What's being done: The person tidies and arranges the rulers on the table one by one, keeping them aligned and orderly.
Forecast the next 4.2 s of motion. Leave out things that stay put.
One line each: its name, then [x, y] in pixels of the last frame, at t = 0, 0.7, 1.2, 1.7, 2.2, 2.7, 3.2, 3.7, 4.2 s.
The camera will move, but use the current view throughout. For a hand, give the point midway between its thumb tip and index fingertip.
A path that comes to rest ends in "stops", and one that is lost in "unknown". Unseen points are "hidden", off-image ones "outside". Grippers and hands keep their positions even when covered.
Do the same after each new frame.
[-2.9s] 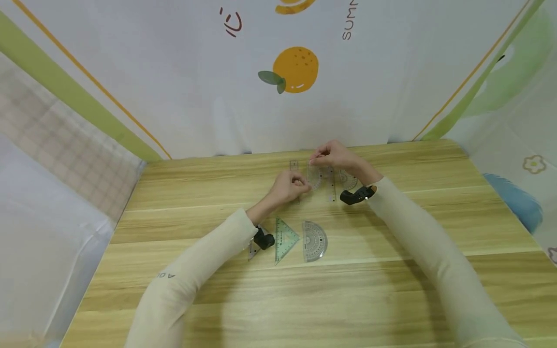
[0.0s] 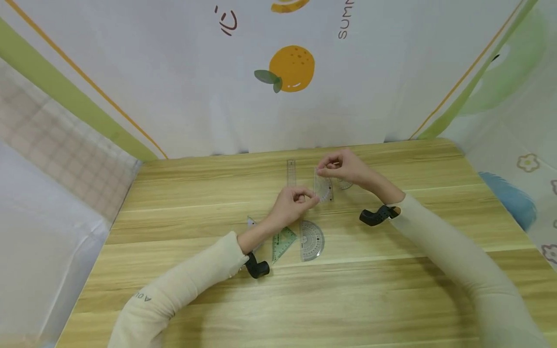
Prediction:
clear protractor with purplish markings: [323, 187] [331, 203] [335, 212] [335, 223] [340, 232] [341, 236] [342, 239] stops
left hand: [315, 201] [323, 219] [324, 228] [325, 240] [328, 249] [330, 254] stops
right hand: [314, 172] [325, 188] [328, 197] [330, 208] [331, 216] [332, 219] stops

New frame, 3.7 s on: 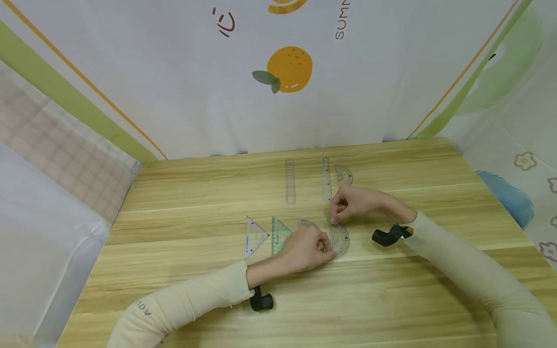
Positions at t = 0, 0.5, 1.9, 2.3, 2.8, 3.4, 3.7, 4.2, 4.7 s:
left hand: [329, 256] [327, 256] [324, 257] [323, 255] [321, 248] [325, 225] [328, 209] [330, 193] [331, 187]
right hand: [331, 223] [330, 223] [326, 225] [325, 224] [325, 217] [337, 198] [341, 188] [342, 175] [339, 168]

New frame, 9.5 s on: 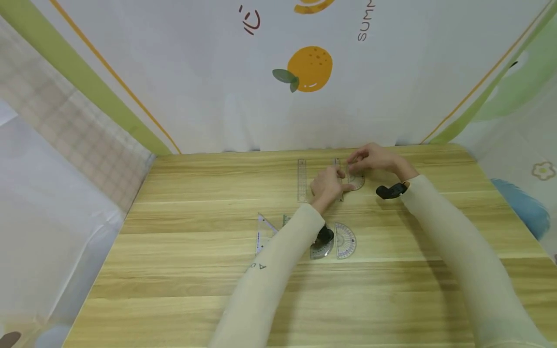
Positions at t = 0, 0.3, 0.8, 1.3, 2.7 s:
clear protractor with dark markings: [355, 177] [355, 176] [355, 175] [359, 172] [367, 188]
left hand: [347, 182] [347, 184] [346, 184] [349, 182] [357, 201]
right hand: [345, 165] [347, 162] [349, 162] [352, 158] [361, 172]

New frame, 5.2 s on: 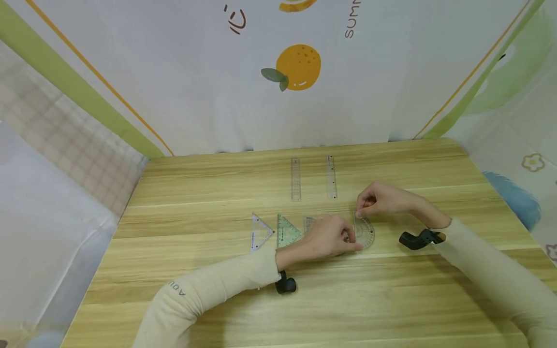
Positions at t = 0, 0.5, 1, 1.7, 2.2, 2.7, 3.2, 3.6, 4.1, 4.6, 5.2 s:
left hand: [354, 248] [353, 250] [354, 252] [354, 252] [353, 250] [351, 243] [347, 238] [338, 232] [315, 218] [292, 204] [278, 195]
right hand: [355, 216] [354, 219] [355, 220] [354, 221] [351, 219] [350, 218] [347, 210] [340, 205] [337, 200] [331, 191] [317, 182]

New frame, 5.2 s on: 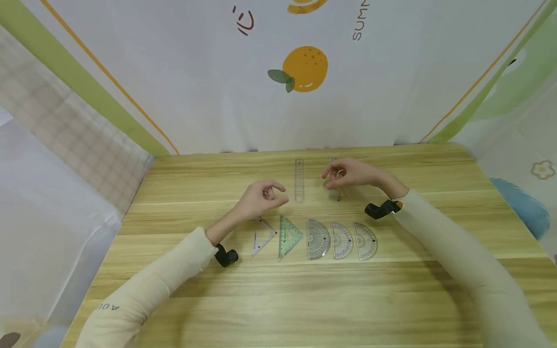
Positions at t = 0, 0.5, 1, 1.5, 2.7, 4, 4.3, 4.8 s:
right hand: [321, 184] [311, 174] [310, 172] [307, 172] [299, 166] [299, 161] [300, 155] [299, 154]

